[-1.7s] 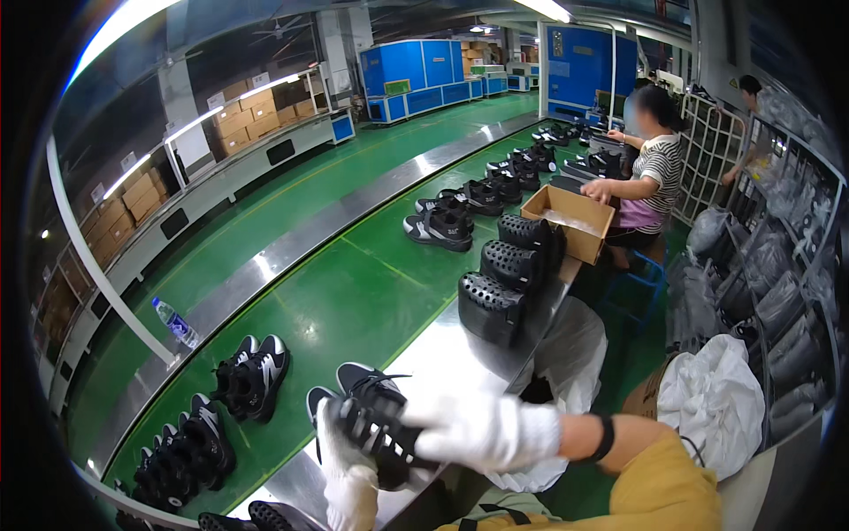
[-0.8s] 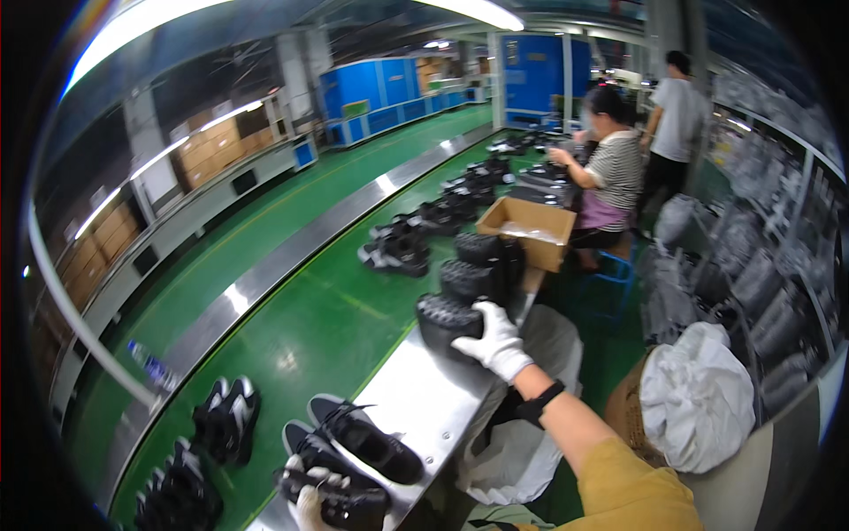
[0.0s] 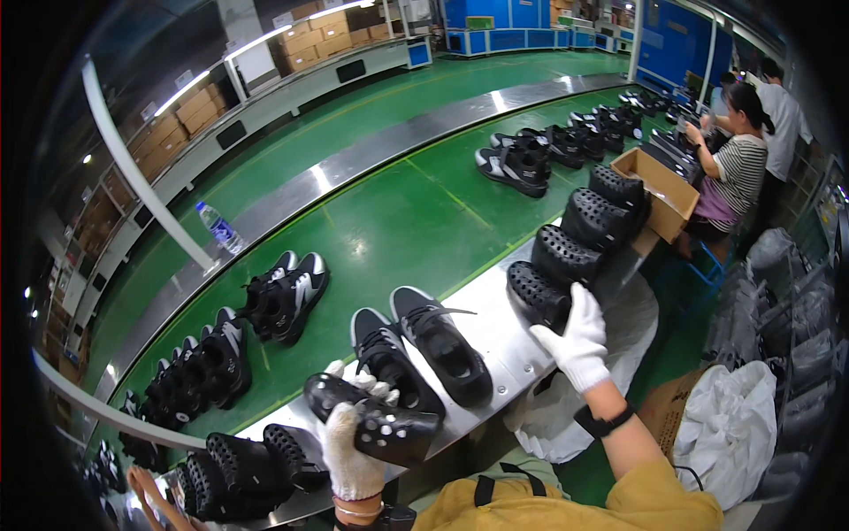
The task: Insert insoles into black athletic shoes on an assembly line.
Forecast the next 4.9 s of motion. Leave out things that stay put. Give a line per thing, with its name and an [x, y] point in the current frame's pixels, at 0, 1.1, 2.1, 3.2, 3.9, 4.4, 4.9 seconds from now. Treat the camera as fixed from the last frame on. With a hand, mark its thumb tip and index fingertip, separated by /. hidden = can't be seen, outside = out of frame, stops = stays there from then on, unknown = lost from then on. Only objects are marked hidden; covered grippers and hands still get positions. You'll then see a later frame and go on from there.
black perforated shoe insert: [371, 418] [493, 376] hidden hidden hidden hidden hidden
black and gray athletic shoe: [440, 345] [439, 338] [430, 343] [428, 378] [438, 352] [450, 335] [450, 335]
black perforated shoe insert: [295, 454] [295, 454] [295, 454] [295, 454] [295, 454] [299, 451] [317, 467]
left hand: [341, 406]/[337, 366] [435, 337]/[431, 334] [438, 358]/[437, 349] [405, 394]/[408, 379] [336, 453]/[295, 437] [330, 486]/[289, 462] [281, 472]/[279, 451]
right hand: [538, 331]/[577, 286] [515, 388]/[524, 344] [439, 366]/[447, 340] [450, 394]/[450, 388] [438, 368]/[423, 350] [324, 469]/[306, 459] [359, 499]/[329, 463]

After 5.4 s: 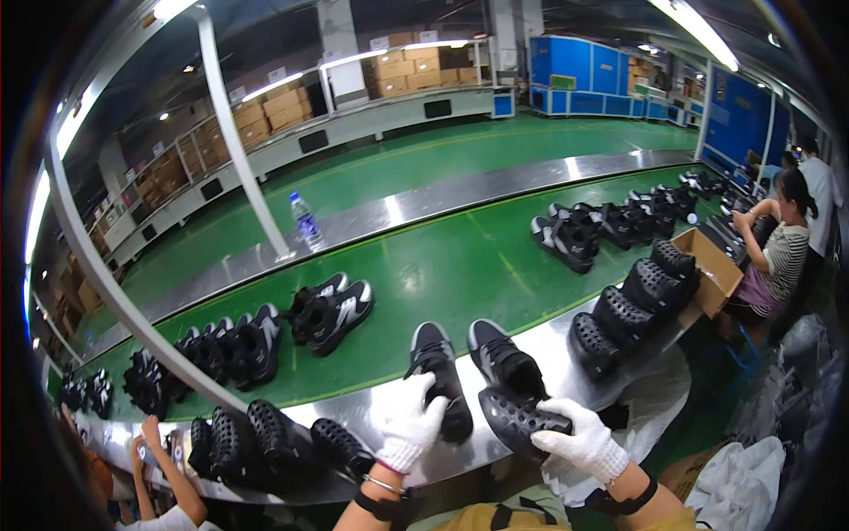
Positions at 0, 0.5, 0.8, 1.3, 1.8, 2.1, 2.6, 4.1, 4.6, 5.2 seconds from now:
black and gray athletic shoe: [505, 361] [505, 361] [505, 361] [505, 361] [505, 361] [505, 361] [505, 361] [519, 358] [489, 325] [412, 301]
black and gray athletic shoe: [439, 377] [456, 391] [457, 404] [459, 401] [458, 397] [457, 404] [455, 401] [459, 392] [458, 357] [380, 312]
black perforated shoe insert: [521, 423] [502, 430] [475, 425] hidden hidden hidden hidden hidden hidden hidden
left hand: [440, 401]/[432, 378] [460, 401]/[455, 383] [469, 389]/[466, 378] [466, 387]/[469, 375] [486, 405]/[487, 388] [468, 418]/[447, 392] [455, 428]/[440, 403] [460, 408]/[437, 389] [473, 440]/[457, 420] [445, 457]/[436, 436]
right hand: [535, 438]/[541, 409] [518, 428]/[524, 393] [463, 411]/[472, 372] [459, 423]/[470, 372] [467, 395]/[472, 367] [485, 392]/[482, 378] [475, 390]/[470, 382] [555, 399]/[556, 373] [489, 383]/[489, 366] [441, 377]/[436, 350]

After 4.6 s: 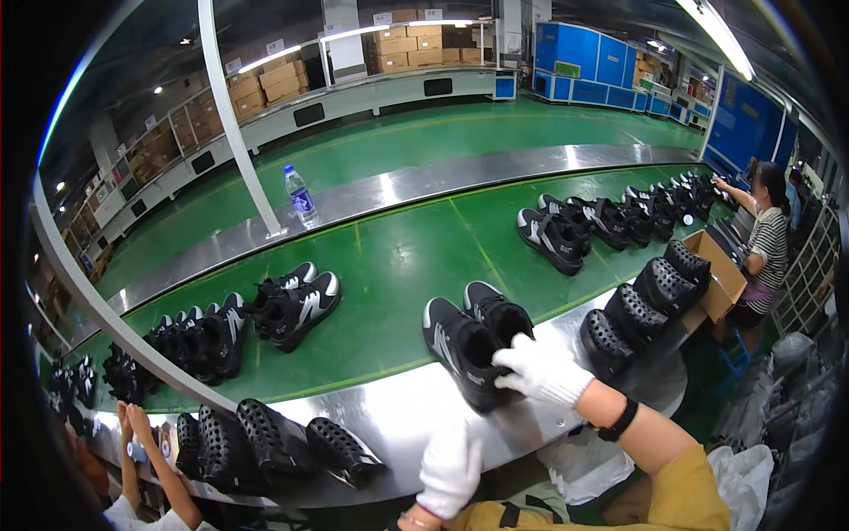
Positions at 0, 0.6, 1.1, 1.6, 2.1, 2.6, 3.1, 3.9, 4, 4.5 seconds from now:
black and gray athletic shoe: [499, 319] [415, 291] stops
black and gray athletic shoe: [464, 353] [379, 303] stops
black and gray athletic shoe: [549, 242] [549, 242] [549, 242] [549, 242] [549, 242] [532, 237] [508, 276] [495, 374] [492, 371] [500, 362]
black and gray athletic shoe: [564, 223] [564, 223] [564, 223] [564, 223] [564, 223] [550, 216] [557, 259] [627, 351] stops
black perforated shoe insert: hidden hidden hidden hidden hidden hidden hidden [612, 331] [610, 332] [644, 321]
left hand: [478, 442]/[462, 421] [447, 459]/[439, 438] [461, 446]/[418, 423] [562, 449]/[565, 420] [476, 465]/[462, 438] [465, 466]/[458, 451] [469, 460]/[459, 445] [512, 433]/[513, 409] [524, 422]/[529, 403] [522, 418]/[526, 396]
right hand: [498, 383]/[498, 364] [446, 375]/[440, 344] [498, 389]/[516, 354] [608, 420]/[623, 408] [524, 279]/[533, 260] [567, 244]/[570, 238] [512, 299]/[520, 299] [632, 355]/[628, 338] [627, 360]/[619, 346] [639, 355]/[635, 342]

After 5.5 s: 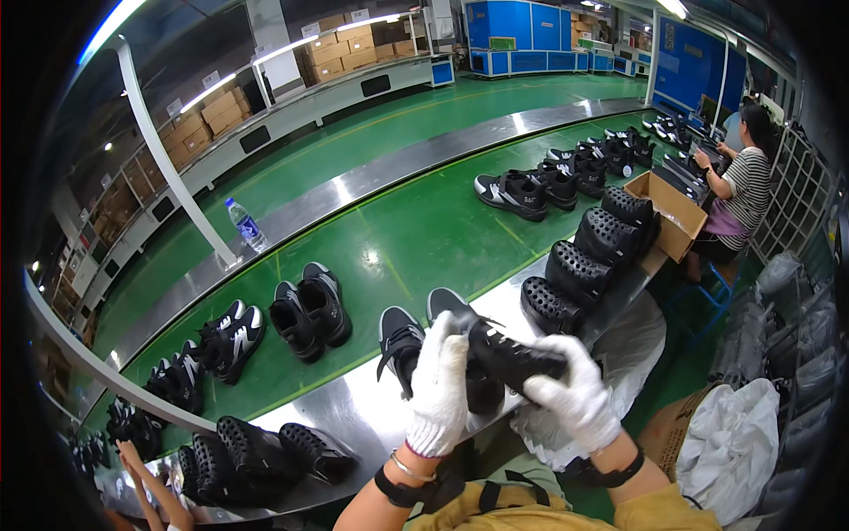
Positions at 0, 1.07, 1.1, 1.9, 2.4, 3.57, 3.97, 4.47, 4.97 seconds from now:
black and gray athletic shoe: [458, 325] [485, 376] [487, 374] [482, 356] [474, 369] [484, 355] [484, 362] [486, 362] [488, 354]
left hand: [459, 341]/[451, 322] [464, 354]/[461, 344] [467, 352]/[463, 343] [486, 359]/[485, 350] [453, 384]/[452, 371] [487, 388]/[464, 362] [481, 376]/[462, 354] [481, 373]/[456, 340] [502, 387]/[477, 355]
right hand: [526, 384]/[535, 344] [503, 381]/[514, 342] [503, 381]/[514, 340] [475, 373]/[483, 341] [484, 379]/[485, 357] [504, 387]/[501, 362] [493, 377]/[502, 363] [503, 372]/[500, 348] [512, 349]/[507, 330]

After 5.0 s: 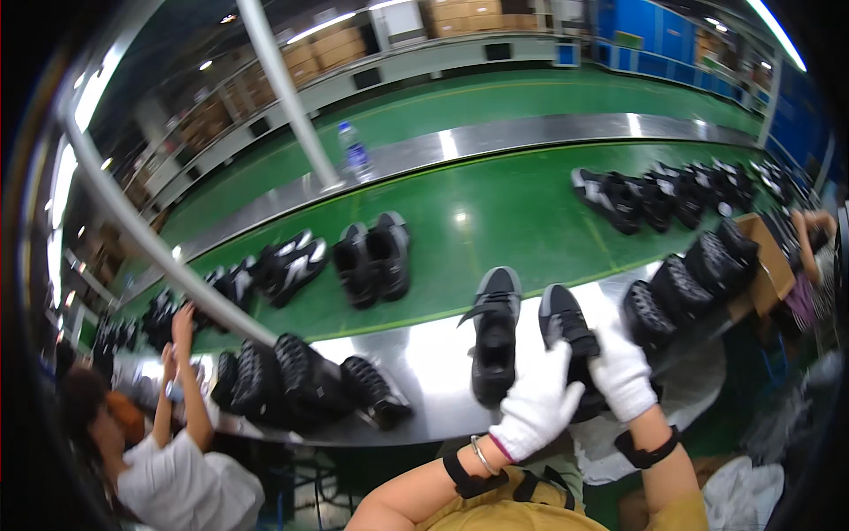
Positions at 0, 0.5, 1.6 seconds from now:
black perforated shoe insert: [375, 390] [372, 388] [493, 372]
left hand: [575, 384]/[563, 343] [405, 417]/[362, 389] [453, 384]/[448, 354]
right hand: [594, 348]/[596, 327] [437, 420]/[429, 395] [493, 410]/[507, 350]

